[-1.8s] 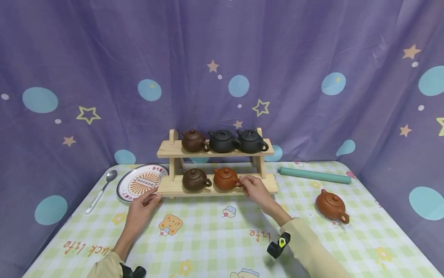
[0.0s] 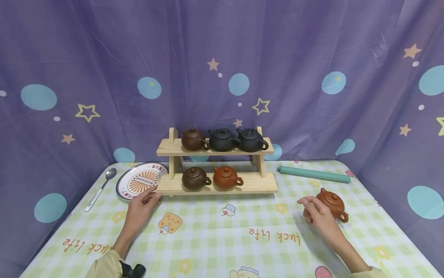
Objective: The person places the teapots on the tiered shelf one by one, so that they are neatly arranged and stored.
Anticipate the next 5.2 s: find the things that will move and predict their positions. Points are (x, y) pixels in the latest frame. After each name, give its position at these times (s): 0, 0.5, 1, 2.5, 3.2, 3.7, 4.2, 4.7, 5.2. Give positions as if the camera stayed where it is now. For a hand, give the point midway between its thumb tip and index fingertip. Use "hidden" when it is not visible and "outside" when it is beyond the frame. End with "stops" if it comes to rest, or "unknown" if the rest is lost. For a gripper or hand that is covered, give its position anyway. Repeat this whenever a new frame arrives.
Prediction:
orange-brown clay teapot: (332, 203) (332, 203) (332, 203) (330, 204) (329, 204) (326, 204) (321, 204) (314, 201) (306, 198)
right hand: (296, 199) (316, 204) (333, 209) (339, 215) (335, 215) (335, 214) (330, 212) (323, 208) (317, 205)

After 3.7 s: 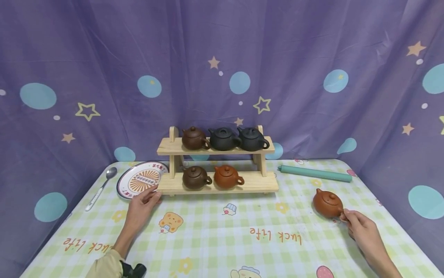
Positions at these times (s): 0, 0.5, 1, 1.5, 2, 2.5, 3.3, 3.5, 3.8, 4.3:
orange-brown clay teapot: (327, 204) (322, 204) (315, 201) (308, 198) (299, 195) (292, 191) (278, 186) (275, 184) (271, 182) (264, 180)
right hand: (337, 213) (331, 211) (325, 207) (318, 204) (309, 202) (302, 197) (288, 191) (285, 190) (281, 188) (273, 186)

